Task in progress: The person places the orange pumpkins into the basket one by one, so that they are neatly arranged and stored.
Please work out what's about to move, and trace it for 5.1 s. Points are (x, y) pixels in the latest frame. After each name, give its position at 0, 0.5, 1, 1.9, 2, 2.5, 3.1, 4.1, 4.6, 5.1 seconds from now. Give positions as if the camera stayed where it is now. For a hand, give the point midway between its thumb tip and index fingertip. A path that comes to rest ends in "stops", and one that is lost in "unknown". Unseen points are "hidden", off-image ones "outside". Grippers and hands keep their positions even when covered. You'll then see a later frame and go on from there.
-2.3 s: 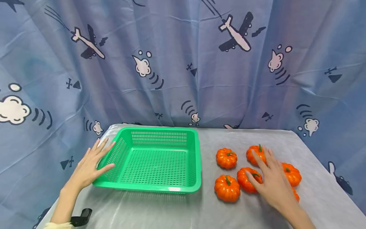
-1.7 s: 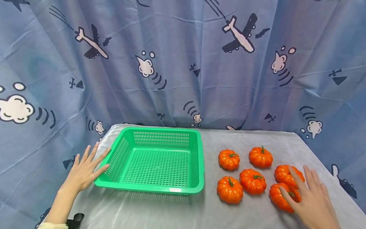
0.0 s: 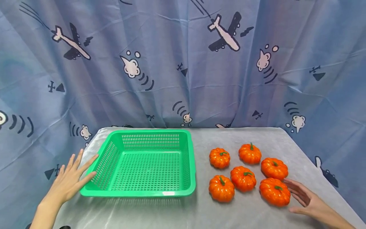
small orange pumpkin: (275, 192) (274, 191) (270, 190) (265, 172) (264, 171) (257, 168) (247, 165) (239, 161) (229, 160) (222, 159)
right hand: (290, 191) (277, 187) (270, 185) (266, 167) (265, 167) (258, 164) (250, 161) (240, 157) (231, 157) (224, 156)

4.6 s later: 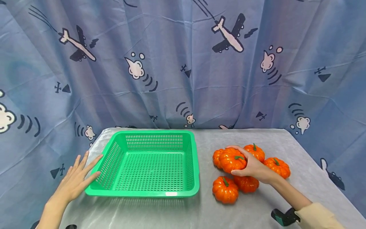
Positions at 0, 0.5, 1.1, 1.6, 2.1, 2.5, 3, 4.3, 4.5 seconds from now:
small orange pumpkin: (233, 161) (226, 160) (217, 158) (210, 156) (203, 152) (196, 149) (190, 147) (168, 135) (162, 133)
right hand: (235, 158) (228, 157) (218, 156) (212, 154) (205, 150) (197, 148) (192, 146) (170, 135) (164, 133)

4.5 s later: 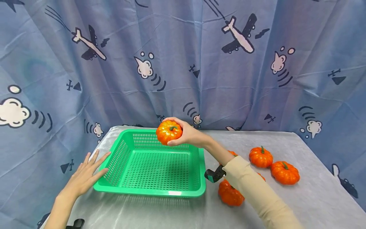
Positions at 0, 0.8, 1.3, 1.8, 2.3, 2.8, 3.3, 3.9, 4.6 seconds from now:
small orange pumpkin: (169, 132) (154, 132) (148, 132) (147, 140) (147, 144) (142, 149) (139, 152) stops
right hand: (171, 133) (157, 133) (151, 132) (150, 139) (151, 143) (146, 148) (143, 151) (143, 153) (145, 154)

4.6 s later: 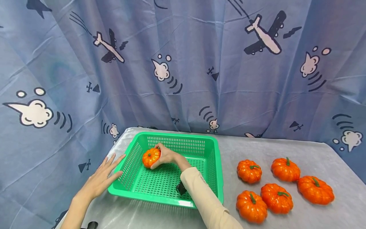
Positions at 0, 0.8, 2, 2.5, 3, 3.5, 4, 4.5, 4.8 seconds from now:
right hand: (159, 157) (157, 156) (167, 131) (217, 141) (276, 170) (310, 194) (331, 214) (318, 218) (309, 215)

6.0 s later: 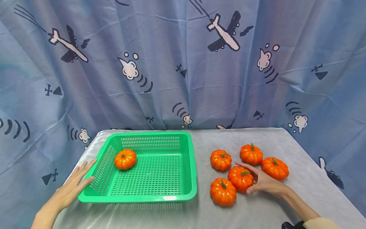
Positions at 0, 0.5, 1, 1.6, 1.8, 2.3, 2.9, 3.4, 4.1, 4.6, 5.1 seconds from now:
small orange pumpkin: (241, 179) (242, 177) (251, 160) (236, 143) (223, 139) (192, 128) (174, 120) (161, 121) (139, 140) (125, 157) (117, 172)
right hand: (246, 175) (244, 174) (252, 159) (238, 141) (225, 138) (194, 128) (176, 120) (164, 120) (143, 140) (129, 158) (122, 173)

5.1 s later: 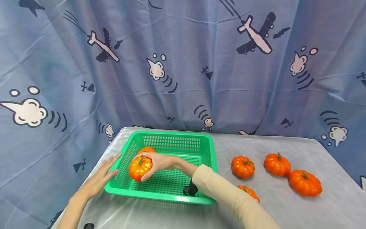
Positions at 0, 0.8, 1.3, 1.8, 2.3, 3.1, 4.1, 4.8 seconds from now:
small orange pumpkin: (141, 169) (134, 179) (135, 180) (135, 181) stops
right hand: (145, 170) (139, 181) (141, 181) (143, 181) (144, 180) (147, 175) (183, 158) (252, 154)

